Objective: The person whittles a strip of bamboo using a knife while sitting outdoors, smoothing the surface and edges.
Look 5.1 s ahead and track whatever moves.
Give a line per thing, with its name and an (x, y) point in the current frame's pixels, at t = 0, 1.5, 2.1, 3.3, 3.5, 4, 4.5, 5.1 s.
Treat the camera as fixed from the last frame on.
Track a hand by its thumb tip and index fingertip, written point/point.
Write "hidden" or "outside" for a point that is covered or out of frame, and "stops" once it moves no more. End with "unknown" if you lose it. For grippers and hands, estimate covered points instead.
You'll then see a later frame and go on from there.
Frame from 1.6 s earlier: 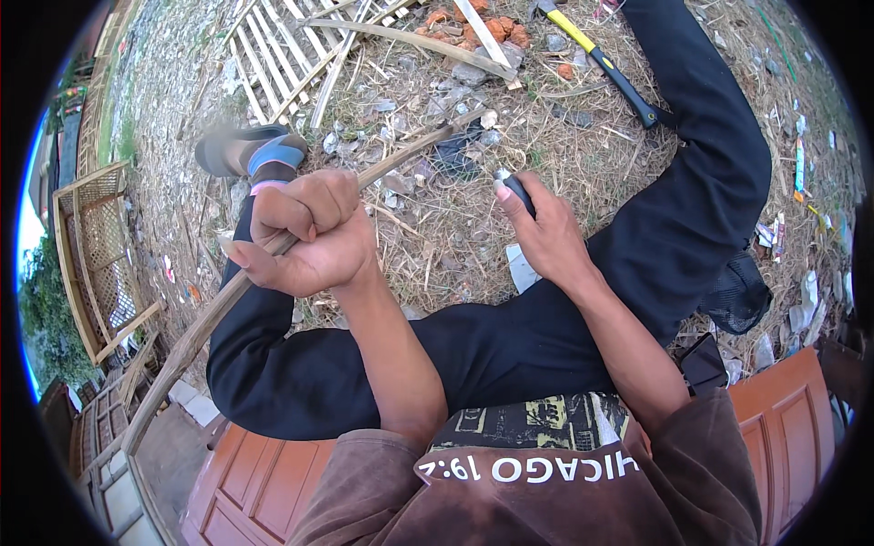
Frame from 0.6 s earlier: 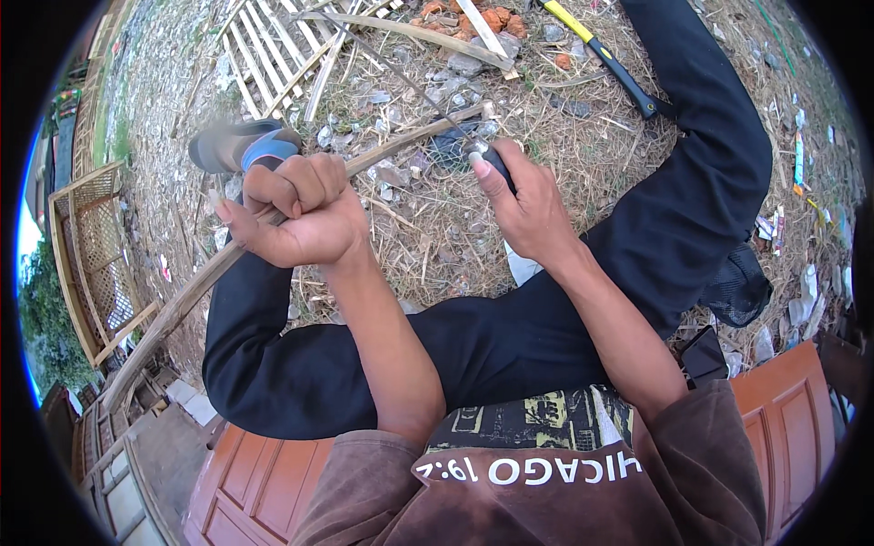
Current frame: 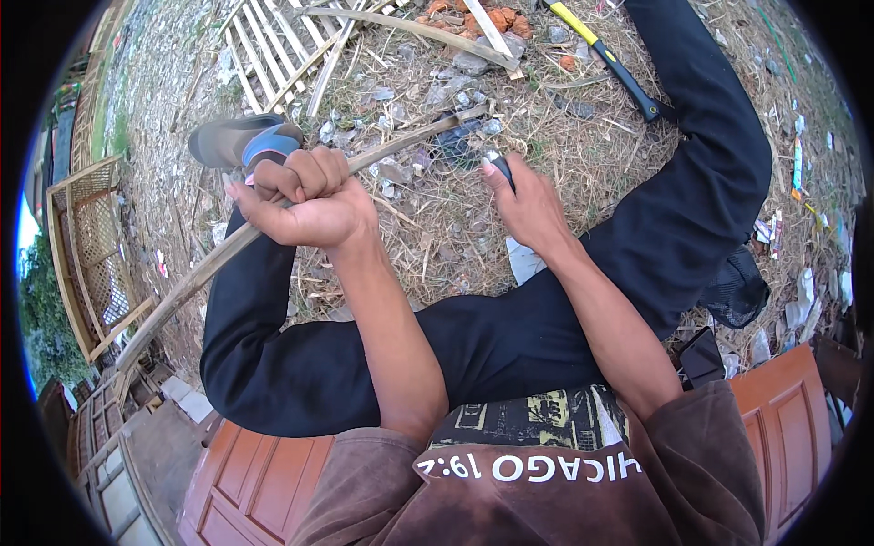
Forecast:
black-handled knife: (472, 139) (455, 109) (476, 134) (459, 127) (470, 133) (466, 123) (457, 132) (467, 123)

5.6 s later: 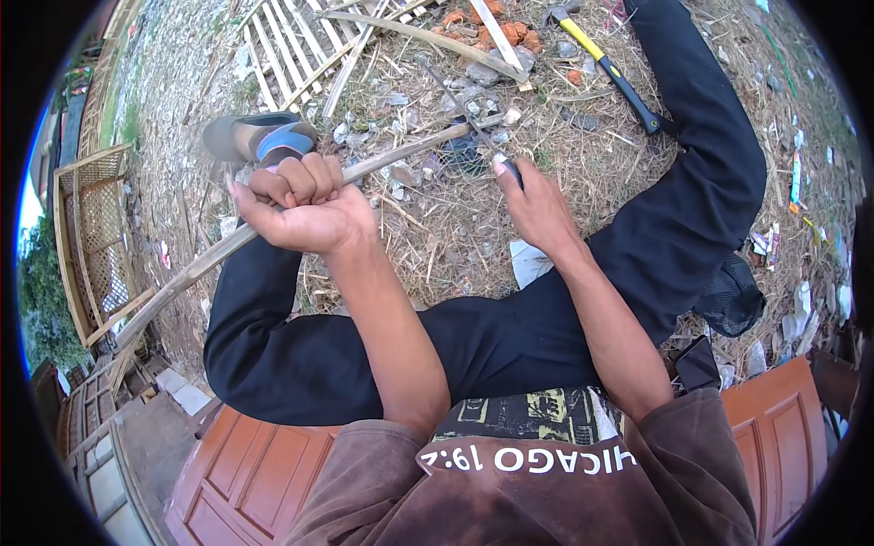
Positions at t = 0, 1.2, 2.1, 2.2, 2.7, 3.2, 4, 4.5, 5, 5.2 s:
long bamboo strip: (280, 210) (276, 200) (281, 205) (286, 194) (284, 197) (283, 199) (278, 211) (291, 188) (303, 160) (312, 168)
black-handled knife: (477, 127) (491, 146) (479, 136) (483, 131) (481, 145) (512, 168) (504, 155) (478, 142) (504, 142) (449, 159)
left hand: (231, 186)/(283, 206) (228, 176)/(284, 201) (237, 169)/(287, 197) (238, 162)/(289, 190) (241, 162)/(286, 192) (240, 169)/(282, 194) (223, 205)/(297, 205) (203, 242)/(294, 195) (203, 240)/(300, 161) (218, 245)/(313, 167)
right hand: (501, 164)/(516, 179) (499, 183)/(514, 195) (504, 174)/(516, 191) (505, 181)/(516, 195) (506, 182)/(518, 195) (530, 201)/(544, 201) (529, 185)/(542, 185) (501, 175)/(516, 177) (523, 171)/(537, 171) (501, 192)/(519, 183)

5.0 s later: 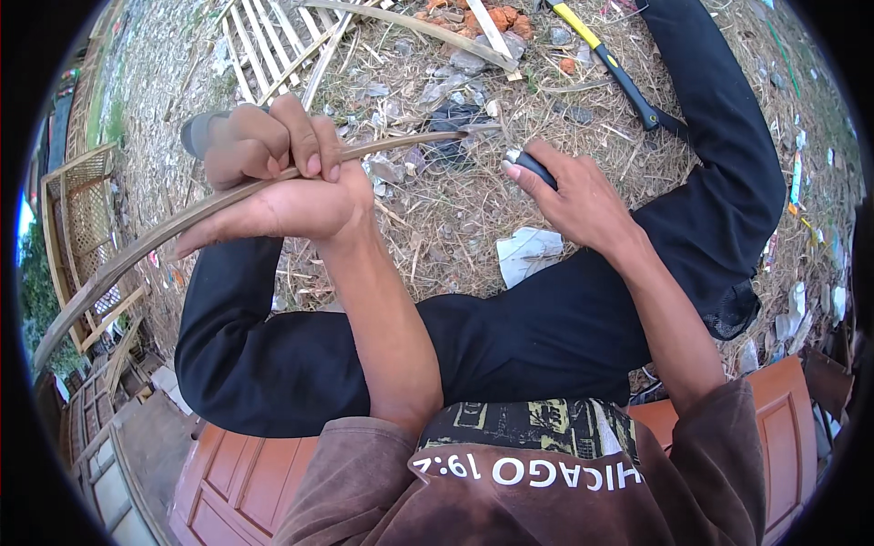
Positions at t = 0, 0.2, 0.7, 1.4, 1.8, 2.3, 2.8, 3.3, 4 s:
long bamboo strip: (266, 183) (276, 191) (274, 208) (276, 206) (282, 195) (280, 201) (273, 209) (248, 246) (200, 319)
black-handled knife: (492, 143) (431, 166) (497, 138) (447, 151) (488, 137) (439, 161) (474, 148) (456, 146) (480, 92)
left hand: (171, 280)/(265, 183) (185, 284)/(278, 188) (194, 285)/(282, 191) (205, 289)/(294, 189) (205, 283)/(292, 194) (205, 283)/(291, 194) (202, 284)/(282, 202) (157, 369)/(213, 269) (146, 407)/(173, 339)
right hand: (511, 176)/(527, 175) (487, 202)/(507, 190) (513, 173)/(533, 176) (492, 179)/(510, 181) (498, 188)/(514, 187) (490, 191)/(507, 185) (495, 188)/(514, 184) (497, 196)/(512, 195) (509, 159)/(520, 168)

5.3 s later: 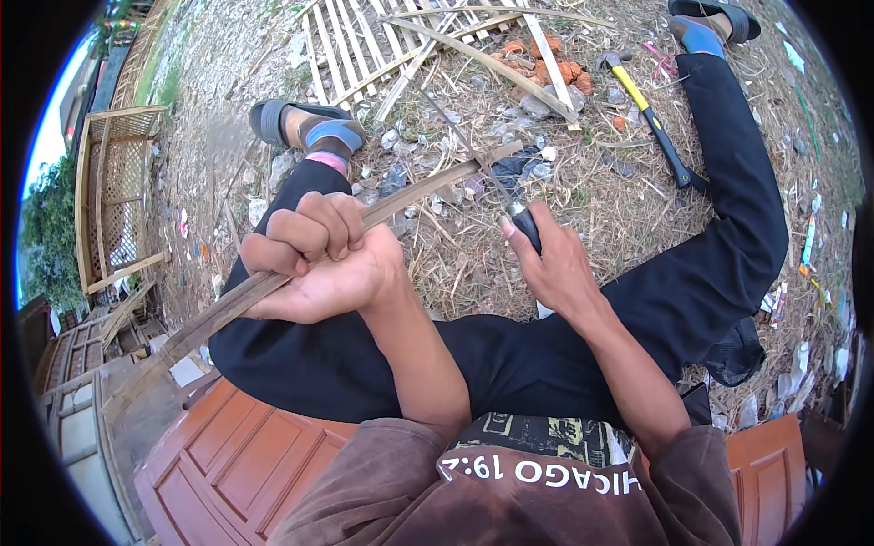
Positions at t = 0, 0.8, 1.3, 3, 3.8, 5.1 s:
long bamboo strip: (273, 278) (293, 255) (344, 202) (349, 188) (354, 200) (370, 186)
black-handled knife: (493, 177) (501, 170) (514, 171) (527, 154) (504, 164) (553, 173)
left hand: (212, 307)/(286, 271) (220, 290)/(311, 253) (264, 225)/(360, 205) (269, 191)/(361, 185) (261, 204)/(351, 197) (268, 185)/(355, 184)
right hand: (505, 227)/(523, 223) (523, 227)/(539, 222) (528, 233)/(547, 230) (533, 203)/(532, 218) (519, 204)/(531, 206) (550, 214)/(564, 217)

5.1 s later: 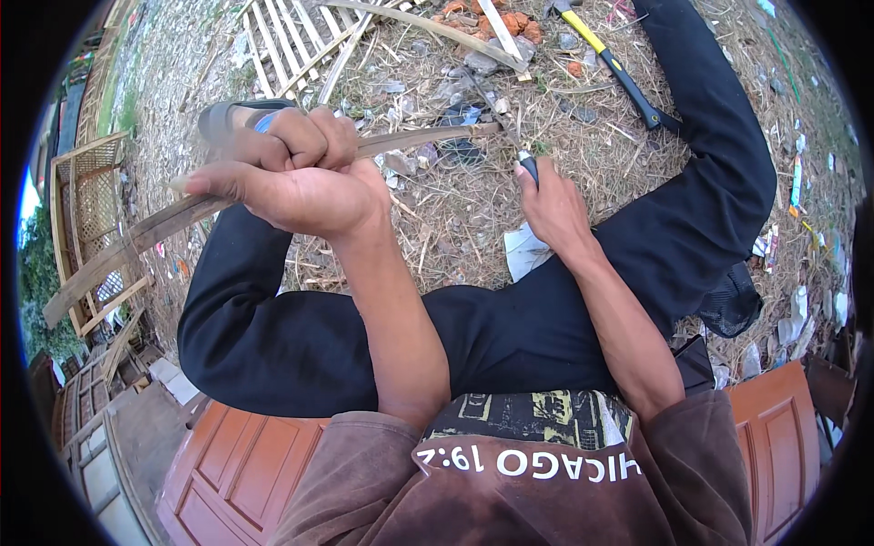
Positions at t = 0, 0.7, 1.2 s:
black-handled knife: (507, 130) (438, 142) (486, 130)
left hand: (177, 196)/(274, 174) (177, 198)/(268, 182) (186, 179)/(282, 176)
right hand: (507, 173)/(525, 175) (470, 187)/(489, 186) (491, 173)/(514, 173)

